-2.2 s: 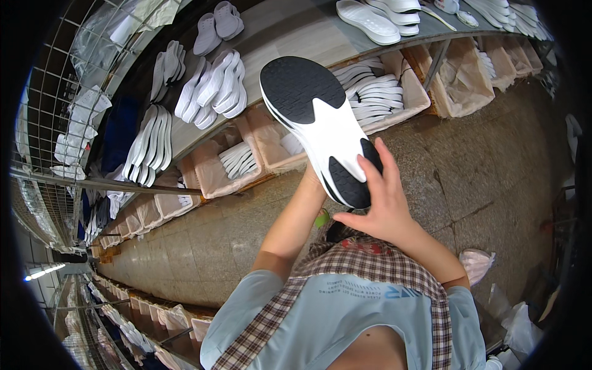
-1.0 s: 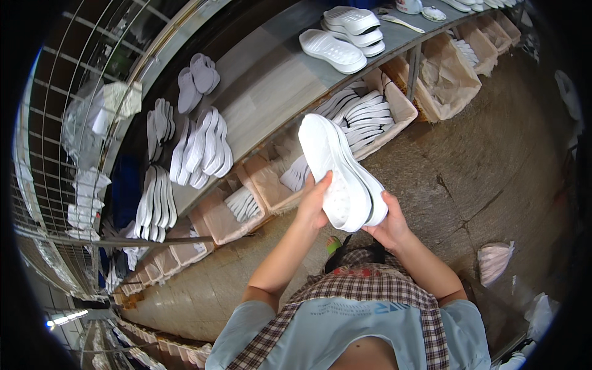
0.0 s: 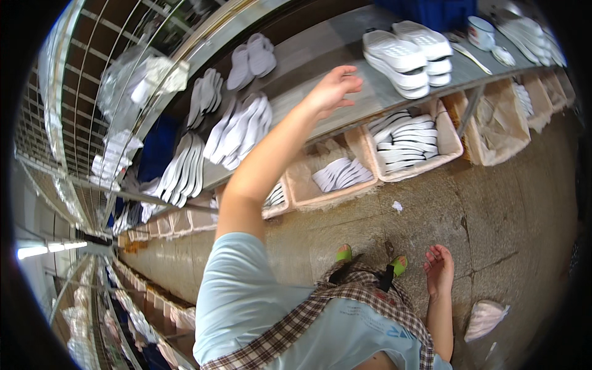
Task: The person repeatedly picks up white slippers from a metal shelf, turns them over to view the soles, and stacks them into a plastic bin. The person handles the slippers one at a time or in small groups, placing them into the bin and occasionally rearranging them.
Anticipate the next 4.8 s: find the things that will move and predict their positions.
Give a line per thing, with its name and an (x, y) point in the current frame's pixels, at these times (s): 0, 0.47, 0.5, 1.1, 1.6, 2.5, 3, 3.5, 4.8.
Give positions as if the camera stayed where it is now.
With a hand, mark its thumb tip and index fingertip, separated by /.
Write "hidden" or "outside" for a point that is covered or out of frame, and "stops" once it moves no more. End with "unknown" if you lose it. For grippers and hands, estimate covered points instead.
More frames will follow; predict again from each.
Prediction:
stack of white soles: (261, 54) (261, 54) (261, 54) (268, 62) (271, 77) (302, 264) (289, 271) (270, 263) (258, 248)
left hand: (359, 79)/(357, 72) (210, 99)/(211, 95) (211, 99)/(212, 96) (266, 64)/(268, 67) (225, 105)/(239, 94) (306, 242)/(327, 251) (302, 252)/(315, 254) (281, 243)/(298, 241) (264, 249)/(281, 234)
right hand: (446, 248)/(439, 246) (379, 222)/(375, 222) (373, 221)/(369, 221) (334, 243)/(333, 241) (310, 199)/(320, 187) (284, 289)/(316, 265) (289, 286)/(304, 268) (262, 277)/(293, 260) (254, 271)/(277, 255)

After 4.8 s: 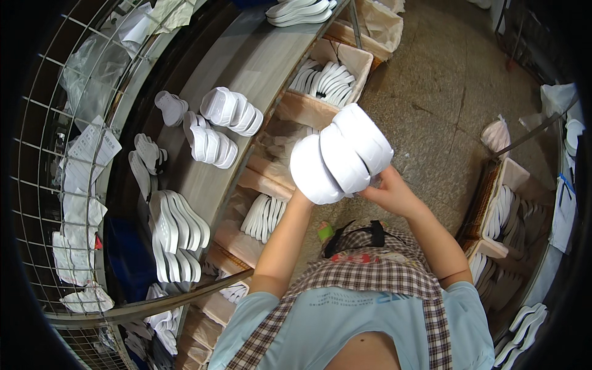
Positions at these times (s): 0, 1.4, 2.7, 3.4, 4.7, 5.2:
stack of white soles: (340, 155) (319, 167) (329, 166) (356, 156) (364, 243) (277, 137)
small bunch of white soles: (222, 105) (222, 105) (222, 105) (224, 102) (355, 256) (283, 141)
left hand: (343, 160)/(340, 139) (317, 161)/(322, 152) (329, 162)/(301, 143) (246, 111)/(225, 103) (331, 241)/(351, 229) (273, 152)/(260, 144)
right hand: (359, 190)/(360, 145) (351, 193)/(344, 155) (358, 182)/(338, 168) (385, 177)/(362, 163) (367, 233)/(357, 240) (383, 228)/(382, 230)

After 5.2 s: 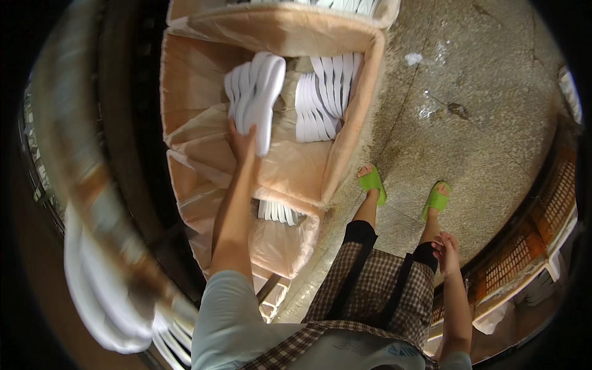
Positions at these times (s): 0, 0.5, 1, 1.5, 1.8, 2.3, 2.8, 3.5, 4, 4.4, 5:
stack of white soles: (253, 97) (283, 76) (245, 141) stops
small bunch of white soles: (266, 97) (296, 71) (288, 94) stops
stack of white soles: (89, 158) (89, 158) (89, 158) (89, 158) (112, 135) (34, 137) hidden (407, 324) outside outside outside
left hand: (255, 126)/(231, 118) (293, 91)/(268, 84) (382, 209)/(382, 170) (43, 236)/(42, 225) (119, 155)/(122, 154) (46, 196)/(50, 177) outside (369, 359)/(425, 338) unknown
right hand: (443, 235)/(442, 234) (426, 236)/(425, 235) (443, 231)/(442, 227) (466, 233)/(469, 228) (450, 228)/(451, 222) (388, 242)/(395, 204) unknown

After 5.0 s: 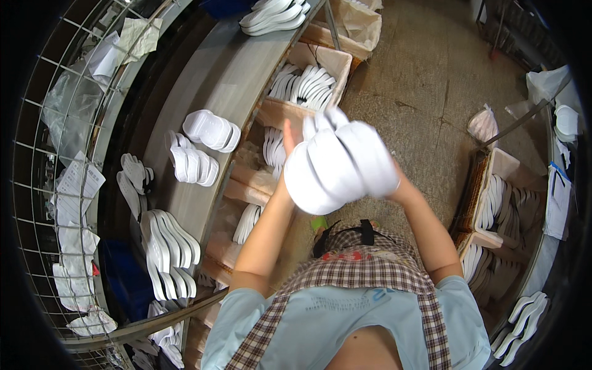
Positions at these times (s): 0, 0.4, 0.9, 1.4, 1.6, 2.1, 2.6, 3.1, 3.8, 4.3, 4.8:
stack of white soles: (339, 165) (328, 148) (304, 158) (360, 152) (362, 152) (332, 161) (352, 159) (350, 155) (342, 180) (311, 164) (250, 142)
pair of white soles: (184, 160) (184, 160) (184, 160) (184, 160) (184, 160) (184, 160) (187, 162) (169, 165) (328, 188) (308, 169) (252, 147)
left hand: (299, 130)/(332, 131) (325, 146)/(339, 137) (305, 154)/(332, 146) (301, 149)/(323, 145) (297, 154)/(321, 147) (333, 163)/(303, 143) (175, 165)/(179, 167) (165, 173)/(169, 168) (329, 175)/(322, 162) (306, 171)/(286, 158) (252, 148)/(237, 134)
right hand: (361, 173)/(354, 144) (347, 175)/(350, 161) (388, 151)/(371, 138) (383, 159)/(358, 155) (383, 160)/(357, 154) (338, 170)/(343, 150) (371, 150)/(343, 142) (368, 148)/(344, 143) (351, 166)/(350, 158) (349, 172)/(350, 168) (351, 227)/(351, 225)

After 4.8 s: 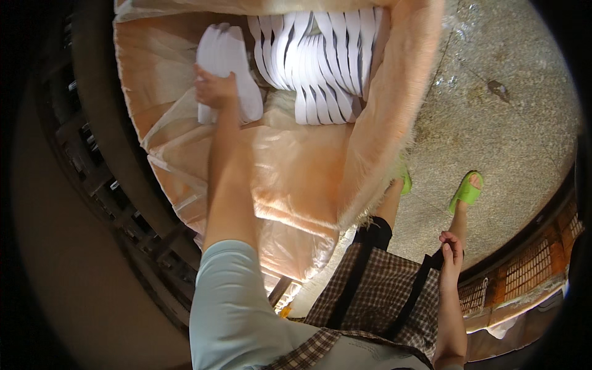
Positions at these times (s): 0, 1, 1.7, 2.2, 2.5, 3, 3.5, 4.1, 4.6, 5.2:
stack of white soles: (227, 72) (252, 102) stops
pair of white soles: (237, 74) (244, 94) hidden hidden hidden hidden hidden hidden hidden hidden
stack of white soles with black bottoms: (113, 223) (113, 223) (113, 223) (110, 250) (109, 270) (110, 307) outside outside outside outside
left hand: (240, 74)/(199, 67) (343, 172)/(321, 143) (145, 342)/(127, 329) (137, 196)/(145, 191) (138, 186)/(142, 180) (134, 315)/(130, 315) outside outside (278, 369)/(282, 364) outside
right hand: (445, 245)/(446, 234) (463, 258)/(466, 247) (388, 320)/(387, 313) (360, 305)/(358, 298) (347, 310)/(349, 307) (300, 359)/(299, 354) outside outside outside outside

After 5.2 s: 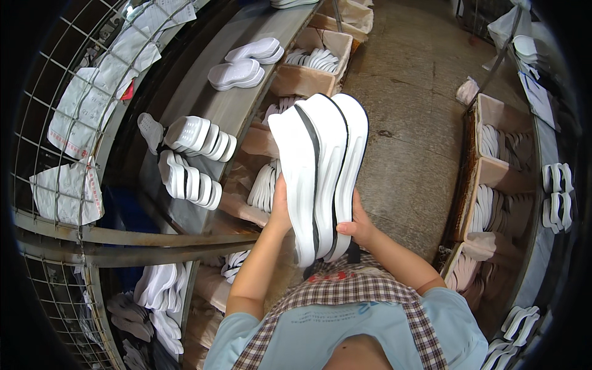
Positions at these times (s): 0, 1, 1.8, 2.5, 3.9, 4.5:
stack of white soles with black bottoms: (320, 176) (314, 187) (318, 183) (307, 183) (333, 173) (298, 181)
left hand: (305, 184)/(302, 168) (308, 173)/(325, 175) (305, 178)/(307, 172) (300, 173)/(310, 168) (253, 182)/(280, 163) (288, 180)/(290, 174)
right hand: (337, 226)/(340, 176) (339, 167)/(321, 176) (332, 179)/(324, 176) (337, 180)/(329, 171) (372, 183)/(338, 179) (339, 190)/(321, 177)

